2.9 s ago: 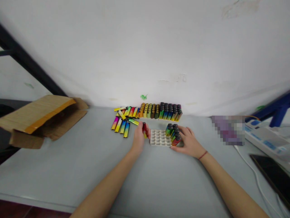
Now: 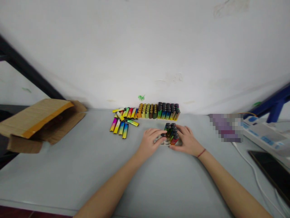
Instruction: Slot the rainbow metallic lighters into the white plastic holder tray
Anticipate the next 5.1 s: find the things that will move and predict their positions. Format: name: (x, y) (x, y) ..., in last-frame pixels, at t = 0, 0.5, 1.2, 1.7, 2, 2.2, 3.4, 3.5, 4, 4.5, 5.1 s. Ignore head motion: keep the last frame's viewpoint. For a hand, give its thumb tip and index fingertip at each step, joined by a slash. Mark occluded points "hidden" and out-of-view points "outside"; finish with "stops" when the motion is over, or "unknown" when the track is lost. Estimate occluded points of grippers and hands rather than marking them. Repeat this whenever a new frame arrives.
blue and gold lighter: (125, 130) (125, 130) (125, 130) (129, 128) (133, 123) (136, 122) (144, 131) (145, 131) (143, 130) (143, 130) (147, 129)
left hand: (165, 138)/(166, 133) (166, 137)/(166, 134) (145, 128)/(149, 123) (130, 129)/(127, 129) (132, 125)/(133, 129) (134, 119)/(137, 126) (143, 121)/(145, 136) (143, 122)/(145, 136) (140, 123)/(143, 133) (142, 124)/(144, 134) (151, 130)/(150, 128)

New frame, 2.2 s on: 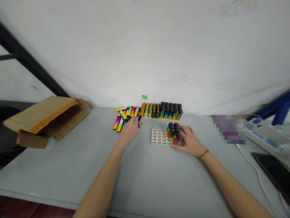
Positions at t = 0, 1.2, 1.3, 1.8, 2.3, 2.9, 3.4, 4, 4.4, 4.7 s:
blue and gold lighter: (139, 121) (147, 130) (147, 130) (145, 129) (146, 129) (150, 128) (166, 138) (170, 137) stops
left hand: (137, 118)/(139, 125) (146, 120)/(147, 135) (146, 120)/(147, 134) (143, 122)/(146, 132) (145, 123)/(146, 132) (153, 129)/(153, 127) (170, 140)/(171, 135) (170, 140)/(170, 135) (157, 131)/(162, 124) (142, 126)/(142, 125)

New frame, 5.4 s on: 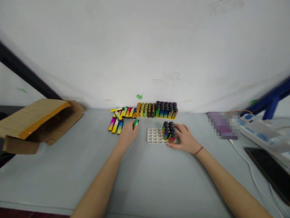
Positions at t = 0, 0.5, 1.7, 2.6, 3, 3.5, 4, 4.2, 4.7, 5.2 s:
green and gold lighter: (135, 124) (137, 123) (137, 128) (136, 127) (137, 127) (143, 127) (164, 137) (166, 138) stops
left hand: (136, 125)/(137, 124) (144, 121)/(141, 121) (134, 116)/(138, 131) (134, 119)/(137, 130) (135, 118)/(137, 130) (141, 120)/(145, 128) (166, 138)/(167, 135) (166, 140)/(167, 135) (155, 131)/(156, 127) (124, 124)/(120, 124)

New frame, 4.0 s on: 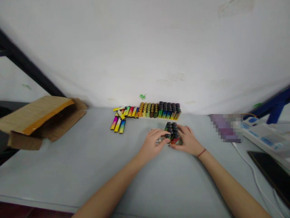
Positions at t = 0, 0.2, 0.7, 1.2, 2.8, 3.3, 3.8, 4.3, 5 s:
blue and gold lighter: (122, 127) (122, 127) (122, 127) (124, 123) hidden (140, 127) (140, 128) (150, 126) (161, 128)
left hand: (169, 139)/(170, 135) (169, 141)/(170, 136) (158, 132)/(159, 128) (126, 123)/(122, 123) unknown

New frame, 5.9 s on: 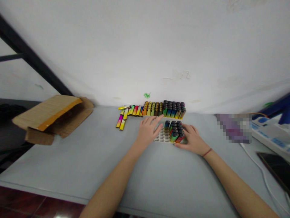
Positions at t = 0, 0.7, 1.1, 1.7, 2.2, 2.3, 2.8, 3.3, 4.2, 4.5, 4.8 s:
white and gold lighter: (123, 124) (137, 124) (143, 122) stops
magenta and gold lighter: (119, 122) (134, 122) (139, 123) stops
silver and gold lighter: (126, 113) (126, 113) (125, 114) (125, 122) (134, 118) (134, 117) (138, 121) (139, 122) (138, 122) (153, 122) (163, 129)
left hand: (160, 124)/(161, 116) (137, 123)/(133, 124) (132, 117)/(129, 116) (125, 124)/(122, 119) (141, 116)/(137, 115) (141, 114)/(138, 115) (133, 113)/(141, 121) (138, 117)/(140, 125) (135, 114)/(139, 123) (153, 121)/(154, 121) (164, 129)/(165, 126)

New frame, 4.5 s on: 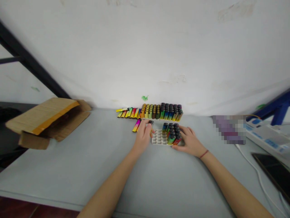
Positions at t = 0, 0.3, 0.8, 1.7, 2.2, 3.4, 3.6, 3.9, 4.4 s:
silver and gold lighter: (150, 124) (161, 131) (163, 131) stops
left hand: (151, 123)/(152, 123) (161, 131)/(162, 128) (162, 132)/(163, 127) (134, 123)/(134, 124) (131, 123)/(131, 124) (132, 118)/(137, 127) (134, 120)/(137, 128) stops

